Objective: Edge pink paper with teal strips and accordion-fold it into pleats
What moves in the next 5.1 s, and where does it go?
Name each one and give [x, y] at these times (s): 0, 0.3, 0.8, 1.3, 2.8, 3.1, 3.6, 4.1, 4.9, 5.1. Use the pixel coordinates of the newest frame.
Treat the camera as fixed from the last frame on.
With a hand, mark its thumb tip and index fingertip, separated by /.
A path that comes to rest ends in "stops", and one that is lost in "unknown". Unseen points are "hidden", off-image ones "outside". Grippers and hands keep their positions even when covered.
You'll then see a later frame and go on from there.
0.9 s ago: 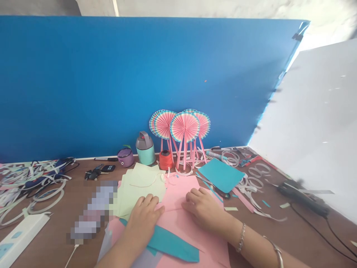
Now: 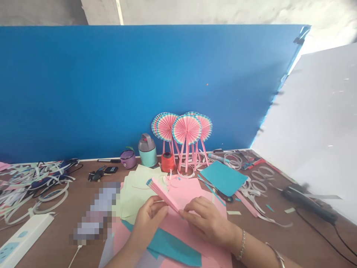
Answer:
pleated pink paper with teal edges: [166, 197] [160, 201] [176, 213] [174, 214] [177, 206] [175, 210] [171, 199] [170, 192] [173, 189] [173, 190]
left hand: [167, 205]/[167, 202] [162, 206]/[167, 204] [166, 215]/[172, 218] [159, 215]/[166, 221] [158, 212]/[175, 205] [157, 214]/[168, 210] [141, 202]/[149, 196] [168, 192]/[167, 183] [179, 195]/[181, 191] [179, 195]/[182, 192]
right hand: [192, 215]/[179, 213] [187, 225]/[176, 223] [189, 210]/[187, 218] [193, 211]/[184, 212] [191, 205]/[187, 207] [190, 210]/[187, 213] [194, 202]/[185, 202] [192, 201]/[183, 199] [185, 201]/[185, 207] [185, 200]/[184, 206]

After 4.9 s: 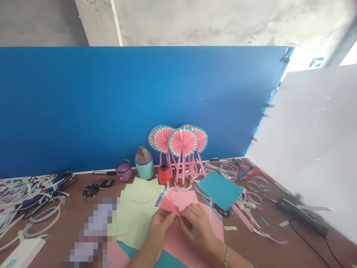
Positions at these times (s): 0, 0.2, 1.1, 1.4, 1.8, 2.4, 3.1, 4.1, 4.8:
pleated pink paper with teal edges: [170, 205] [170, 205] [177, 221] [175, 218] [166, 212] [151, 201] [157, 207] [157, 206] [155, 204]
pink paper sheet: [180, 240] [180, 240] [180, 240] [180, 240] [188, 238] [187, 227] [173, 243] stops
pink paper sheet: hidden hidden hidden hidden hidden [210, 265] [210, 265] [210, 265] [203, 218]
left hand: [176, 213]/[178, 206] [176, 212]/[179, 208] [179, 215]/[182, 217] [176, 211]/[178, 214] [167, 207]/[166, 204] [154, 201]/[152, 196] [161, 206]/[159, 204] [161, 205]/[160, 202] [160, 201]/[158, 194]
right hand: [182, 217]/[182, 223] [182, 217]/[182, 222] [187, 204]/[189, 217] [186, 208]/[186, 218] [194, 213]/[194, 203] [196, 196]/[194, 199] [187, 214]/[180, 205] [186, 215]/[180, 202] [203, 199]/[199, 190]

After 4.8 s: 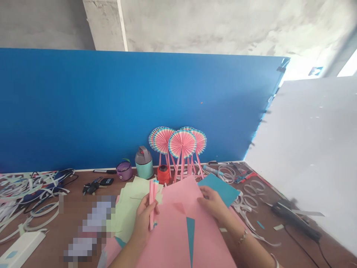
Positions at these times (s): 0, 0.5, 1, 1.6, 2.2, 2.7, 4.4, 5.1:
pleated pink paper with teal edges: [152, 203] [152, 193] [149, 198] [143, 203] stops
pink paper sheet: [198, 216] [213, 194] [203, 211] [188, 234] [182, 208] [180, 212] [181, 220] [185, 221]
left hand: [158, 200]/[156, 193] [145, 205]/[149, 189] [158, 202]/[147, 183] [164, 233]/[173, 234] [158, 220]/[158, 231] [154, 215]/[148, 232] [166, 204]/[167, 195] [170, 208]/[168, 195]
right hand: [199, 199]/[196, 191] [230, 176]/[229, 173] unknown

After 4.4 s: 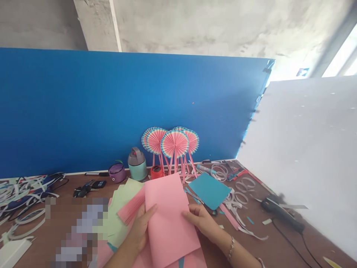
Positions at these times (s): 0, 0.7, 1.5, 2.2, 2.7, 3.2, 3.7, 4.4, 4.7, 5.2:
pink paper sheet: [170, 220] [173, 220] [176, 223] [175, 225] [175, 225] [174, 229] [175, 229] [181, 226] [182, 223] [184, 223]
left hand: [159, 204]/[160, 195] [162, 208]/[162, 195] [162, 207]/[165, 207] [160, 205]/[165, 208] [160, 205]/[164, 206] [155, 201]/[160, 207] [152, 200]/[155, 199] [160, 204]/[154, 220] [162, 206]/[162, 222] [166, 210]/[161, 226]
right hand: [183, 213]/[182, 221] [187, 207]/[193, 222] [191, 202]/[192, 215] [190, 204]/[199, 217] [190, 204]/[199, 217] [188, 206]/[195, 222] [187, 208]/[197, 222] [192, 199]/[198, 213] [195, 196]/[197, 209] [197, 193]/[197, 205]

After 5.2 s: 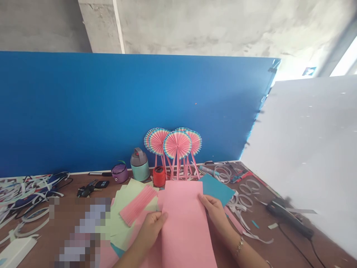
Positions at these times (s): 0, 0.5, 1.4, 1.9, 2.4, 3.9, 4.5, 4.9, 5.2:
pink paper sheet: [186, 225] [180, 203] [180, 197] [177, 194] [178, 192] [172, 188] [178, 192] [175, 201] [175, 207]
left hand: [168, 212]/[163, 228] [167, 209]/[171, 219] [168, 211]/[169, 214] [164, 209]/[165, 214] [167, 210]/[167, 204] [162, 206]/[166, 199] [166, 209]/[164, 222] [160, 202]/[165, 207] [160, 203]/[163, 214]
right hand: [200, 195]/[200, 207] [194, 201]/[202, 212] [196, 198]/[198, 209] [191, 205]/[194, 216] [192, 203]/[190, 207] [193, 203]/[195, 217] [196, 199]/[199, 213] [195, 205]/[195, 216] [193, 209]/[194, 222]

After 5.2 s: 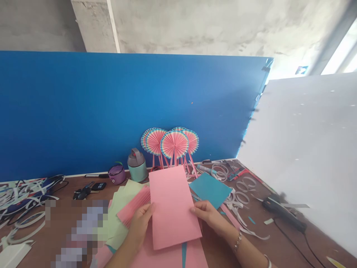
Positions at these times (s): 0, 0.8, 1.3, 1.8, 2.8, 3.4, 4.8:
pink paper sheet: [173, 207] [180, 204] [176, 205] [168, 221] [179, 206] [170, 198] [176, 230]
left hand: [158, 203]/[162, 214] [164, 209]/[158, 226] [159, 201]/[160, 216] [162, 198]/[157, 213] [149, 177]/[147, 187] [163, 199]/[163, 188] [154, 210]/[158, 199]
right hand: [191, 208]/[192, 221] [194, 200]/[194, 210] [197, 193]/[196, 188] [178, 191]/[179, 197] [186, 180]/[187, 186] [189, 188]/[186, 194] [175, 202]/[176, 202]

